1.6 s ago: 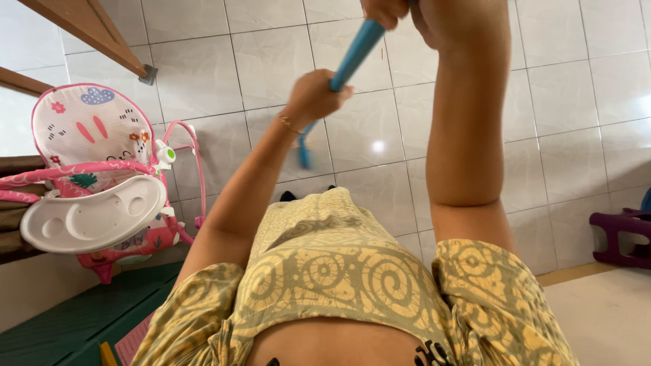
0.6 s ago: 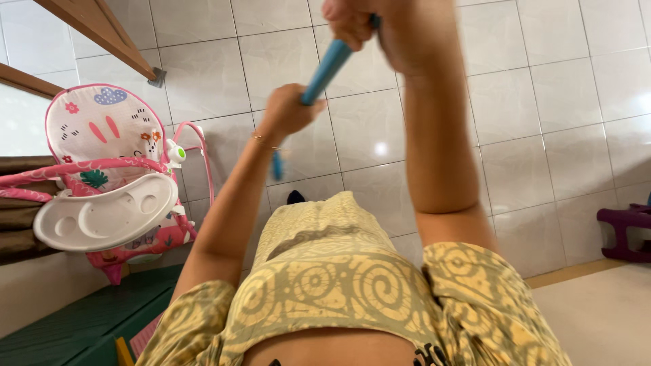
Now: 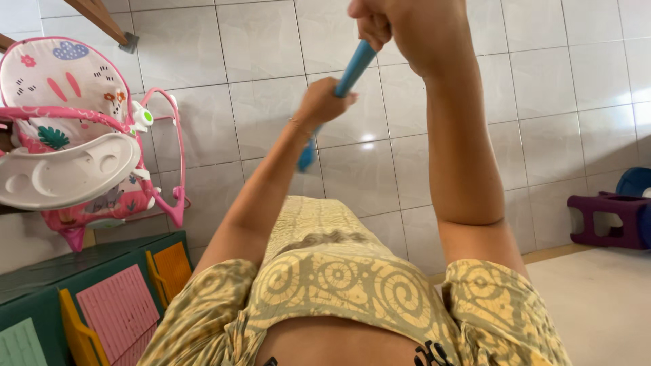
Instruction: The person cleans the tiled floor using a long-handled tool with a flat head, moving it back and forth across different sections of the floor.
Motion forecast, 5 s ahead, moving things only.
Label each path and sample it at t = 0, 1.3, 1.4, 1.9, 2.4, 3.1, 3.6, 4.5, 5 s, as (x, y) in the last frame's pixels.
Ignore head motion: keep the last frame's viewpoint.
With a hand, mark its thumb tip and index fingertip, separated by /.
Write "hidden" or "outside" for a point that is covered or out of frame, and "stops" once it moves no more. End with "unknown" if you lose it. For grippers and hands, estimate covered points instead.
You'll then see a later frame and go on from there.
blue long-handled broom: (339, 95) (325, 126) (297, 126) (299, 124) (289, 126) (321, 140) (248, 154) (339, 176) (359, 190)
left hand: (354, 97)/(341, 104) (347, 120)/(332, 134) (312, 118)/(306, 126) (314, 123)/(308, 125) (310, 121)/(297, 131) (351, 138)/(343, 144) (265, 150)/(256, 150) (343, 163)/(331, 167) (369, 173)/(357, 178)
right hand: outside/(368, 15) (383, 50)/(388, 76) (377, 49)/(384, 76) (325, 35)/(329, 54) (320, 30)/(348, 64) (279, 93)/(296, 112) (299, 108)/(307, 121) (458, 126)/(437, 156) (389, 160)/(392, 175)

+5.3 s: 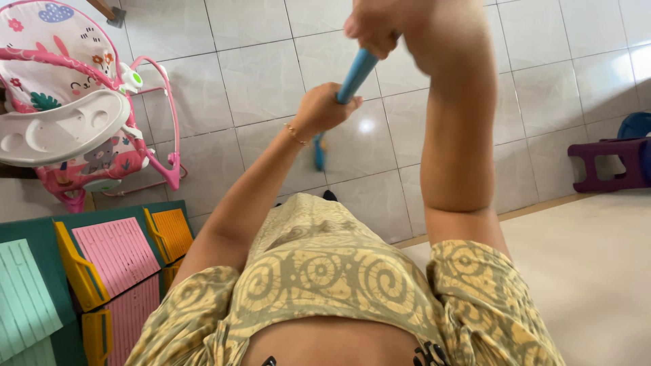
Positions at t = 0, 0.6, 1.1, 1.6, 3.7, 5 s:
blue long-handled broom: (342, 100) (320, 109) (283, 104) (344, 115) (97, 171) (274, 251)
left hand: (357, 99)/(344, 110) (333, 117)/(325, 118) (297, 110)/(285, 116) (356, 117)/(345, 126) (130, 155)/(136, 166) (259, 254)/(261, 264)
right hand: (362, 11)/(363, 28) (354, 22)/(370, 42) (344, 4)/(349, 35) (369, 46)/(390, 56) outside (344, 299)/(317, 295)

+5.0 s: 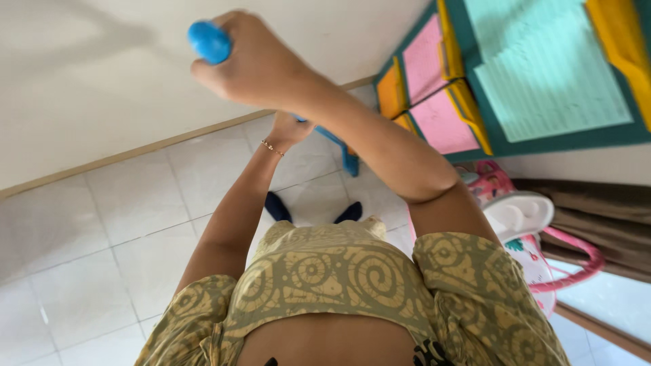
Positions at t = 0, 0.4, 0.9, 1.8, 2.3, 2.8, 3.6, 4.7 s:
blue long-handled broom: (301, 118) (213, 121) (318, 76) (291, 79) (225, 100) (238, 89) (159, 149) (101, 201)
left hand: (321, 113)/(318, 102) (239, 123)/(233, 132) (344, 81)/(338, 86) (319, 81)/(310, 93) (257, 107)/(248, 103) (272, 90)/(265, 91) (189, 140)/(187, 145) (160, 176)/(153, 180)
right hand: (201, 67)/(235, 72) (215, 51)/(243, 60) (267, 18)/(285, 21) outside (166, 25)/(198, 31) outside/(202, 4) (148, 113)/(167, 118) outside/(17, 191)

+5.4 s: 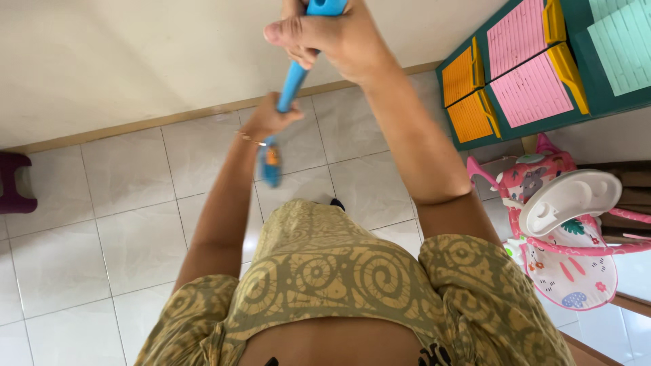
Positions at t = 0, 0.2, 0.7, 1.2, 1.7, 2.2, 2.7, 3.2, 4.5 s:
blue long-handled broom: (282, 109) (248, 117) (321, 115) (267, 114) (316, 115) (244, 130) (303, 116) (250, 150) (342, 167)
left hand: (298, 118)/(291, 116) (264, 121)/(255, 124) (348, 112)/(343, 108) (283, 115)/(274, 120) (340, 108)/(334, 103) (260, 130)/(251, 133) (352, 116)/(351, 108) (263, 148)/(257, 151) (352, 156)/(340, 160)
right hand: (272, 41)/(303, 51) (248, 68)/(280, 74) (237, 103)/(275, 94) (270, 42)/(300, 57) (231, 99)/(266, 90) (246, 83)/(271, 89) (232, 104)/(269, 96) (258, 119)/(282, 121) (374, 118)/(373, 133)

